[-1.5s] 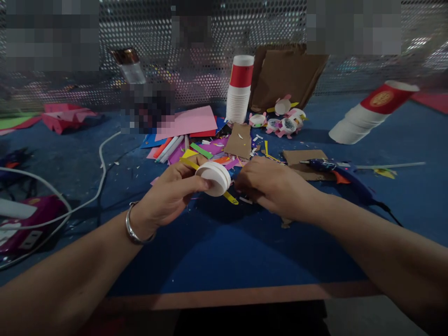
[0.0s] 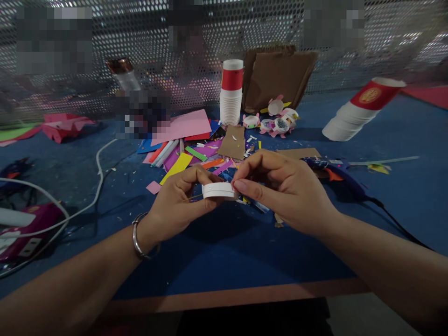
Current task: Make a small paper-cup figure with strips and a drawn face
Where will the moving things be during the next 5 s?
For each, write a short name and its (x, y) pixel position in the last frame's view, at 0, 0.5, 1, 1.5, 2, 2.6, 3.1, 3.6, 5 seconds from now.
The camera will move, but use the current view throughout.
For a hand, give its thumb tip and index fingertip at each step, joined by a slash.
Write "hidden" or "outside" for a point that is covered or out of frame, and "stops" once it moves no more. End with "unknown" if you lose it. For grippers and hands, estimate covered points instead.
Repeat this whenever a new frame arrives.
white paper-cup figure with yellow strips: (219, 191) (219, 191) (216, 185) (191, 164) (192, 165) (190, 166) (197, 175) (211, 192) (214, 197)
small pink paper piece: (234, 188) (233, 182) (232, 176) (207, 150) (208, 151) (207, 152) (220, 169) (231, 196) hidden
left hand: (227, 201)/(211, 196) (228, 201)/(210, 197) (223, 193)/(208, 188) (195, 168)/(187, 165) (197, 171)/(190, 166) (196, 170)/(189, 164) (203, 176)/(203, 172) (215, 195)/(216, 189) (223, 203)/(219, 199)
right hand: (230, 185)/(238, 184) (226, 187)/(236, 182) (232, 175)/(236, 174) (223, 182)/(223, 181) (221, 182)/(220, 181) (224, 178)/(223, 176) (228, 177)/(229, 171) (231, 189)/(220, 175) (235, 188)/(236, 189)

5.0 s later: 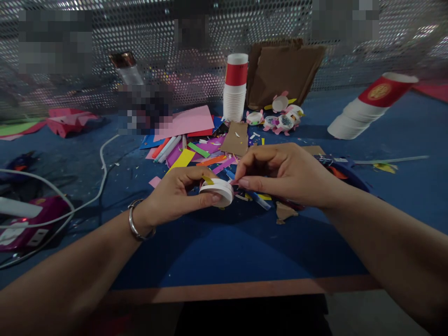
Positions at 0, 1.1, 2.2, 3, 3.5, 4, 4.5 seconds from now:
white paper-cup figure with yellow strips: (217, 192) (219, 203) (221, 202) (220, 188) (225, 191) (228, 202) (219, 184)
left hand: (226, 198)/(222, 195) (222, 211)/(222, 207) (225, 209)/(223, 206) (233, 191)/(216, 183) (231, 195)/(224, 190) (237, 206)/(227, 205) (232, 187)/(217, 178)
right hand: (238, 184)/(239, 184) (234, 201)/(238, 200) (226, 206)/(232, 195) (226, 179)/(233, 174) (224, 176)/(231, 177) (223, 200)/(229, 187) (228, 184)/(227, 167)

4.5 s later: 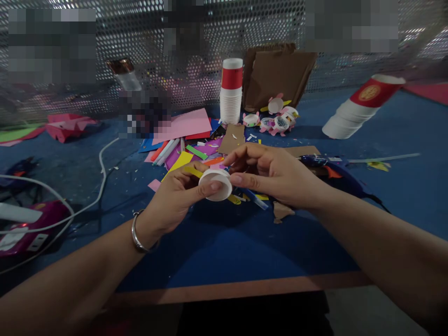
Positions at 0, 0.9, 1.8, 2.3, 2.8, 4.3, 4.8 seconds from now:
white paper-cup figure with yellow strips: (216, 185) (224, 205) stops
blue marker pen: (255, 199) (255, 199) (245, 190) (242, 186) (232, 179) (252, 173) (231, 185)
left hand: (229, 187)/(214, 180) (211, 174)/(204, 160) (221, 210)/(222, 179) (225, 214)/(222, 209) (228, 214)/(221, 197) (230, 218)/(226, 193) (221, 216)/(214, 185)
right hand: (224, 185)/(224, 169) (228, 200)/(227, 194) (230, 199)/(228, 195) (241, 181)/(237, 184) (244, 190)/(237, 190) (247, 174)/(242, 175) (226, 210)/(224, 201)

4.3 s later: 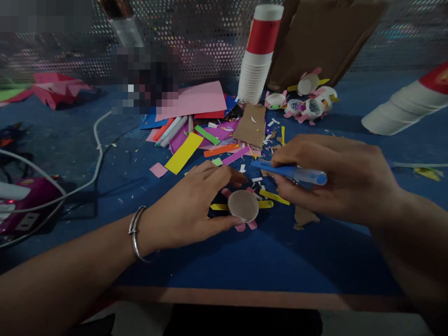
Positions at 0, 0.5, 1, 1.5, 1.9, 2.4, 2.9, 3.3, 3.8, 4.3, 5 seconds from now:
white paper-cup figure with yellow strips: (243, 205) (242, 204) (244, 203) (236, 197) stops
blue marker pen: (290, 173) (258, 185) (240, 170) (264, 177) (299, 188) (278, 189) (281, 198) (275, 196) (298, 201) (272, 178) (272, 173)
left hand: (247, 223)/(243, 191) (234, 216)/(229, 179) (228, 214)/(226, 176) (236, 217)/(228, 184) (239, 220)/(233, 183) (243, 220)/(235, 186) (244, 221)/(235, 189) (241, 219)/(234, 188) stops
right hand: (279, 172)/(272, 173) (246, 215)/(242, 202) (249, 214)/(239, 193) (255, 189)/(243, 182) (273, 185)/(259, 200) (261, 186)/(255, 201) (259, 194)/(254, 209) (260, 192)/(248, 206) (266, 194)/(280, 219) (253, 161)/(258, 194) (259, 155)/(252, 178)

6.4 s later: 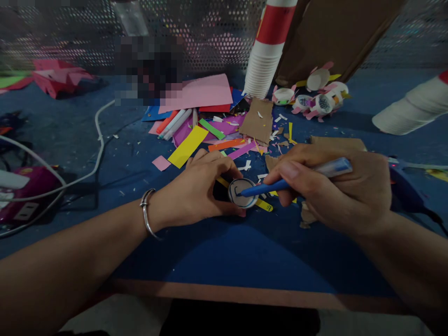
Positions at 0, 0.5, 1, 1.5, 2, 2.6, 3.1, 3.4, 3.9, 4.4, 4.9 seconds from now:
blue marker pen: (294, 180) (302, 178) (304, 172) (295, 174) (299, 175) (293, 180) (302, 174) (296, 182) (304, 175) (305, 183) (303, 179)
right hand: (275, 165)/(278, 199) (282, 160)/(284, 196) (291, 154)/(293, 190) (277, 159)/(285, 192) (279, 156)/(282, 193) (272, 166)/(273, 193) (282, 157)/(280, 187) (273, 169)/(278, 199) (286, 161)/(286, 188) (284, 169)/(279, 193) (284, 167)/(281, 189)

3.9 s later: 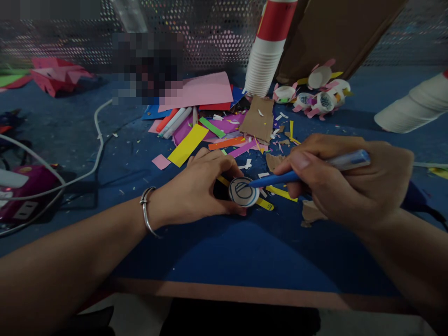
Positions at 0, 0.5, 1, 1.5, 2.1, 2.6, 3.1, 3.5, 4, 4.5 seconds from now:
blue marker pen: (308, 172) (308, 180) (307, 176) (315, 176) (314, 175) (300, 176) (308, 181) (311, 177) (301, 174) (316, 182)
right hand: (289, 158)/(289, 185) (286, 166)/(282, 191) (286, 164)/(283, 186) (294, 159)/(284, 179) (294, 159)/(284, 182) (279, 162)/(284, 193) (287, 166)/(285, 192) (288, 162)/(288, 188) (283, 163)/(288, 195) (292, 168)/(294, 194)

